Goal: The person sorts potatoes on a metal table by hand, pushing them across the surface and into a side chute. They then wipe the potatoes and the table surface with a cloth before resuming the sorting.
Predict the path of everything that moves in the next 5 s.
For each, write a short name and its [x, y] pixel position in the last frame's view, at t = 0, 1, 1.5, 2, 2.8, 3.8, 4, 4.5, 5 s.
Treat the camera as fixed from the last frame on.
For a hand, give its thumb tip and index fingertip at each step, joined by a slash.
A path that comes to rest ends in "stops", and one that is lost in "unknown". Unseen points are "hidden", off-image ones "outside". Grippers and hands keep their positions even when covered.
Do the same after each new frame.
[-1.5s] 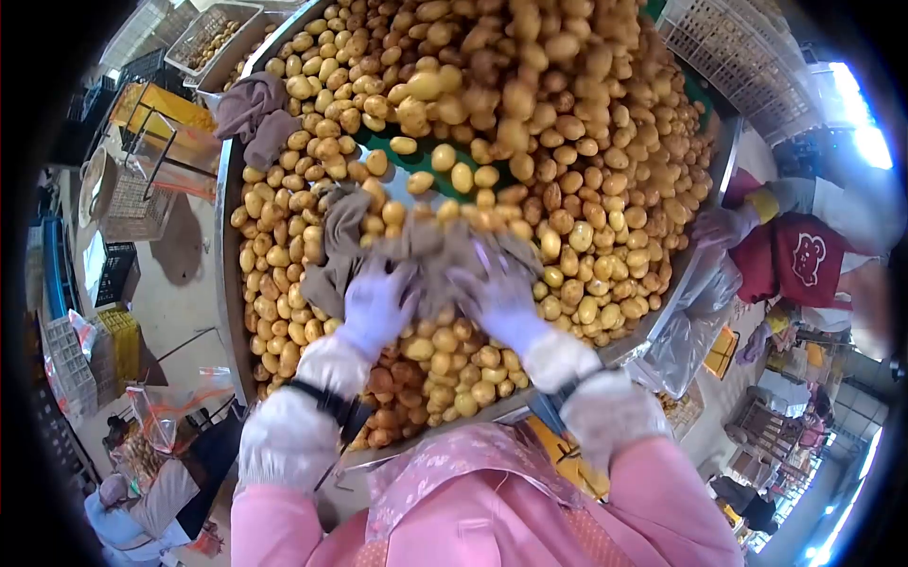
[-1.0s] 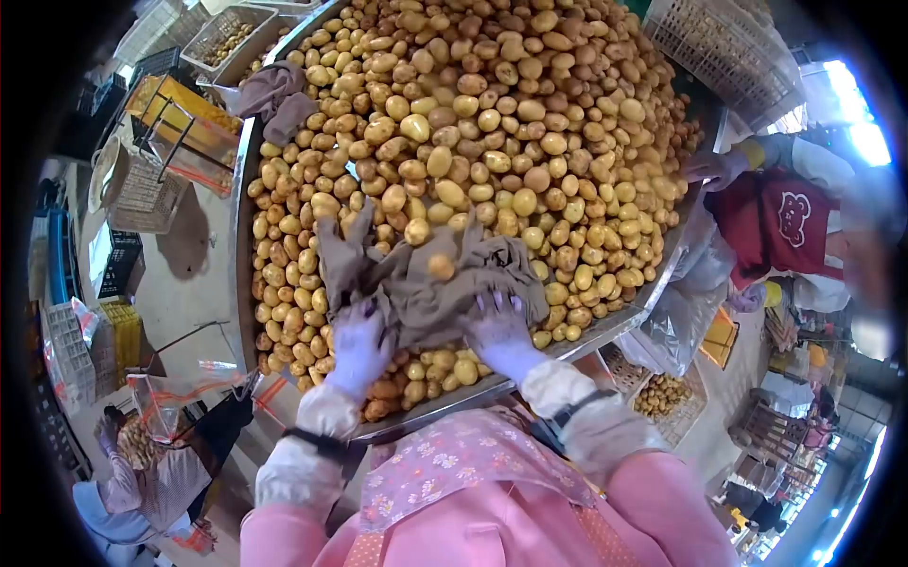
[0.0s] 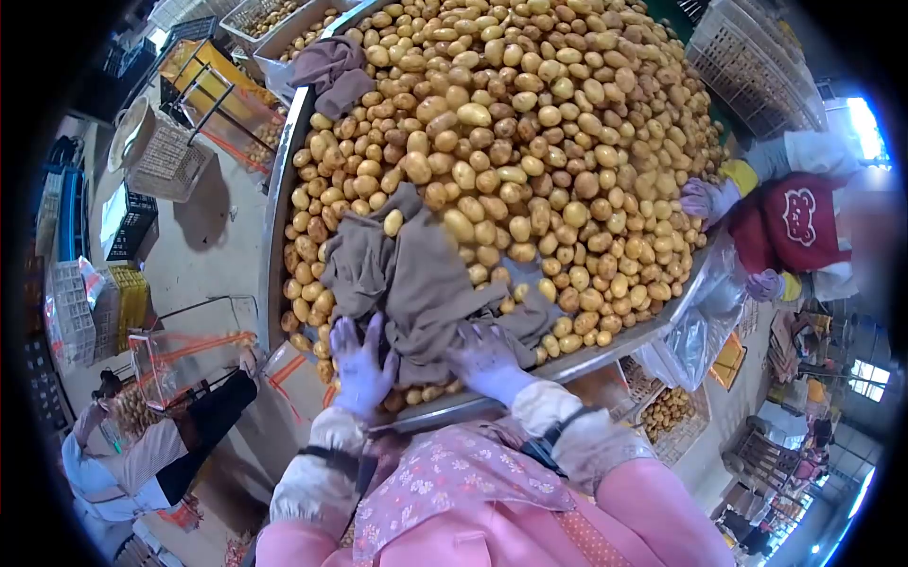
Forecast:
grey-brown cloth: [418, 291] [474, 186] [472, 263] [470, 326] [493, 221] [482, 271] [485, 252] [529, 247] [687, 170]
heap of yellow potatoes: [504, 163] [505, 167] [501, 172] [497, 171] [513, 148] [510, 179] [516, 168] [488, 157] [488, 157]
left hand: [390, 347]/[379, 318] [446, 191]/[444, 167] [454, 288]/[449, 271] [446, 375]/[438, 350] [487, 197]/[496, 167] [463, 294]/[465, 263] [462, 277]/[465, 248] [471, 302]/[465, 273] [278, 291]/[251, 267]
right hand: [459, 359]/[440, 342] [480, 201]/[478, 187] [494, 301]/[501, 292] [497, 355]/[507, 357] [522, 223]/[521, 201] [502, 291]/[509, 274] [504, 293]/[513, 279] [609, 234]/[611, 227] [553, 82]/[557, 60]

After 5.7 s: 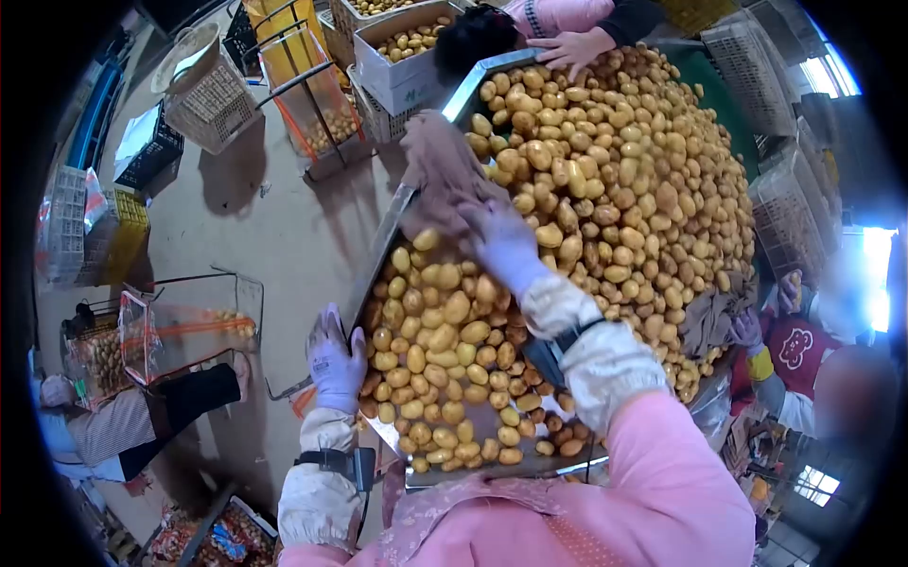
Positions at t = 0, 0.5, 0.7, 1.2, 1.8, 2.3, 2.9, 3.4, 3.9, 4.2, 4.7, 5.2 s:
mauve-brown cloth: [444, 177] [559, 343] [565, 390] [688, 379] [511, 378] [498, 307] [514, 336] [516, 388] [501, 437] [538, 375] [554, 243] [558, 313]
heap of yellow potatoes: [567, 248] [585, 278] [619, 325] [619, 325] [619, 325] [596, 259] [591, 294] [580, 325] [558, 305] [586, 291] [572, 304] [611, 282]
left hand: [361, 338]/[335, 310] [451, 418]/[430, 382] [511, 431]/[501, 395] [686, 355]/[707, 319] [419, 486]/[417, 447] [507, 264]/[497, 227] [506, 378]/[513, 353] [494, 428]/[498, 415] [482, 451]/[474, 442] [512, 359]/[504, 347] [535, 267]/[535, 242] [531, 339]/[526, 327]
right hand: [476, 232]/[468, 214] [645, 393]/[637, 377] [645, 444]/[629, 424] [807, 401]/[803, 362] [564, 452]/[568, 428] [513, 260]/[514, 237] [540, 387]/[535, 357] [541, 435]/[538, 415] [524, 462]/[522, 444] [594, 377]/[593, 355] [575, 272]/[579, 245] [589, 352]/[599, 324]

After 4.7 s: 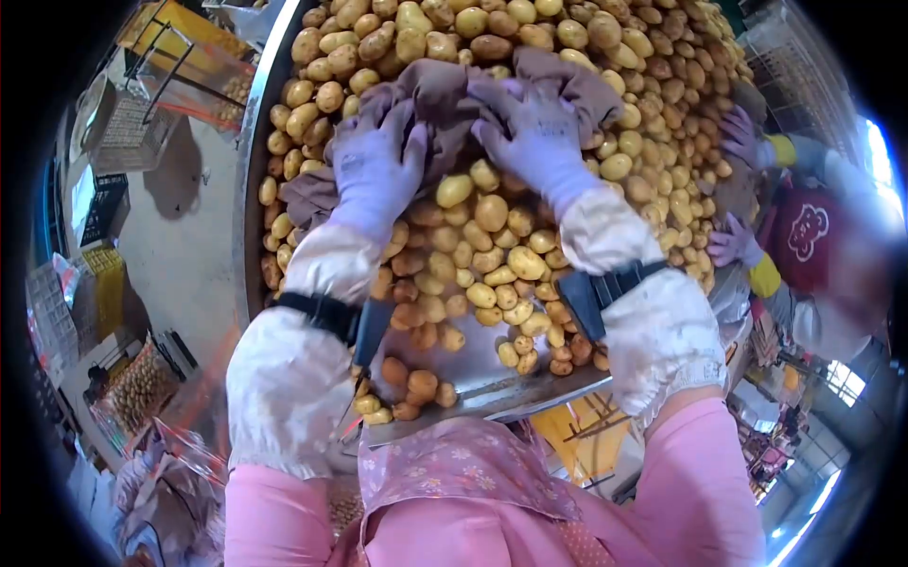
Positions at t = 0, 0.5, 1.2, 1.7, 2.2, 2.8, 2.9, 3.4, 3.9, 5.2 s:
mauve-brown cloth: [451, 113] [471, 204] outside [493, 47] stops
heap of yellow potatoes: [490, 184] [521, 139] [485, 318] [500, 229] [480, 277] [518, 276] [520, 275] [531, 258] [504, 259] [526, 250]
small yellow potato: hidden hidden hidden hidden hidden hidden [487, 410] [620, 442] [697, 452] hidden
left hand: [419, 150]/[409, 120] [425, 248]/[418, 232] [342, 413]/[337, 390] [369, 399]/[345, 373] [372, 407]/[369, 389] [421, 412]/[418, 389] [464, 431]/[473, 405] [357, 304]/[357, 280] [372, 342]/[351, 307] [461, 338]/[480, 316]
right hand: [478, 141]/[472, 103] [515, 250]/[514, 204] unknown

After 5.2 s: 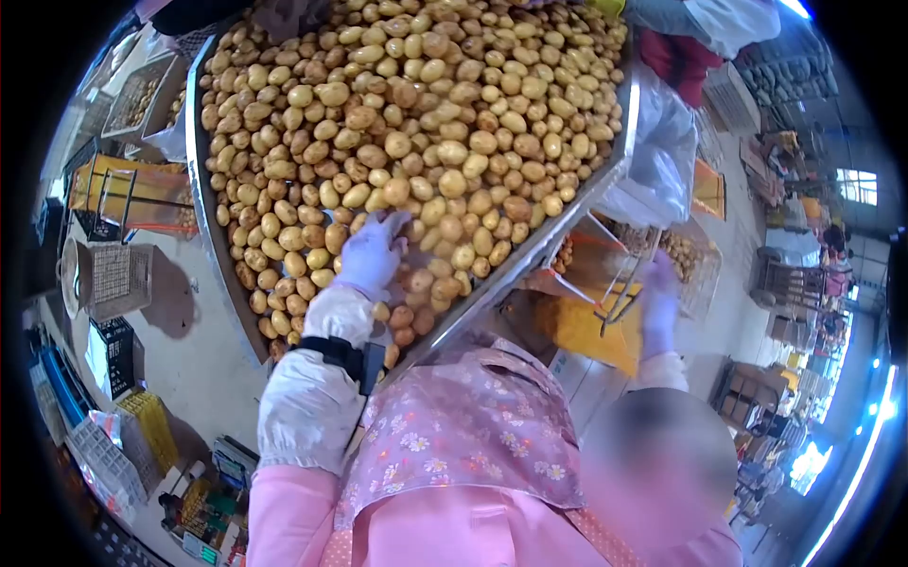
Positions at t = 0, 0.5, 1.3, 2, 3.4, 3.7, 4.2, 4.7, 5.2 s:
heap of yellow potatoes: [404, 142] [430, 145] [369, 162] [369, 176] [408, 158] [394, 165] [412, 161] [399, 177] [373, 165]
left hand: [400, 242]/[405, 215] [440, 320]/[456, 289] [331, 370]/[326, 345] [375, 357]/[378, 334] [411, 324]/[418, 297] [310, 329]/[310, 307] [271, 195]/[271, 177] [343, 271]/[319, 241] [299, 330]/[294, 311]
right hand: [642, 269]/[650, 255] [609, 297]/[611, 289] [398, 249]/[384, 210] [422, 293]/[399, 263] [419, 255]/[414, 247] [500, 181]/[501, 177] [445, 232]/[432, 211] [623, 226]/[639, 200] [385, 238]/[377, 192]

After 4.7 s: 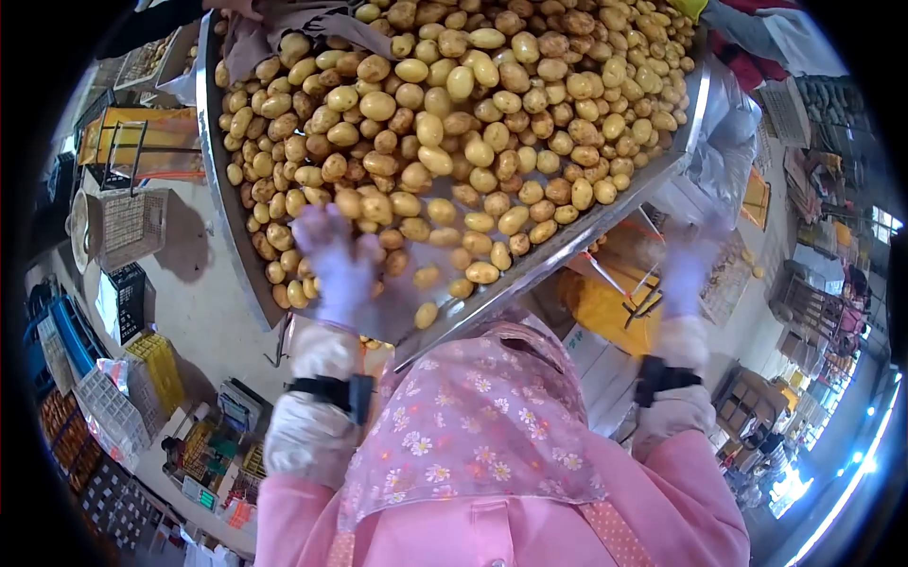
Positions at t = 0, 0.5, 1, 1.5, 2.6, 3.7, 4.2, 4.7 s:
heap of yellow potatoes: [440, 142] [416, 126] [423, 133] [429, 134] [442, 138] [427, 125] [422, 124] [403, 149]
left hand: [366, 238]/[342, 205] [314, 300]/[310, 279] [394, 313]/[378, 277] [309, 304]/[295, 283] [340, 250]/[348, 219] [337, 304]/[338, 280] [394, 289]/[384, 255] [336, 266]/[327, 238]
right hand: [674, 229]/[696, 206] [417, 206]/[412, 153] [501, 226]/[498, 191] [406, 273]/[390, 269] [426, 226]/[416, 221] [446, 233]/[430, 184] [497, 235]/[497, 193] [456, 156]/[471, 113]

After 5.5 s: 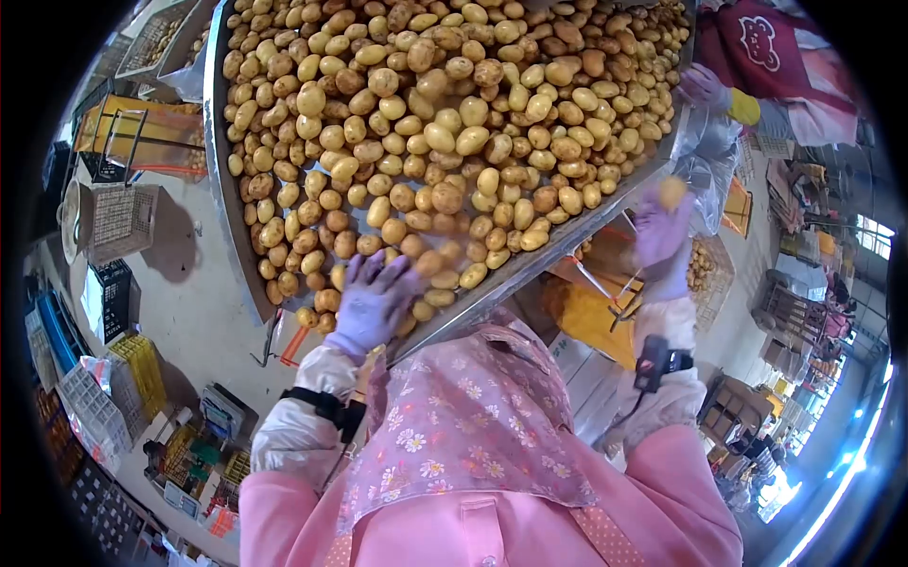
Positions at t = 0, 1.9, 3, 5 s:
heap of yellow potatoes: [440, 142] [441, 154] [475, 144] [489, 144]
left hand: [409, 299]/[418, 270] [410, 223]/[416, 202] [377, 243]/[378, 223] [484, 288]/[489, 276]
right hand: [664, 191]/[640, 182] [522, 220]/[511, 201] [478, 220]/[473, 193] [546, 313]/[562, 276]

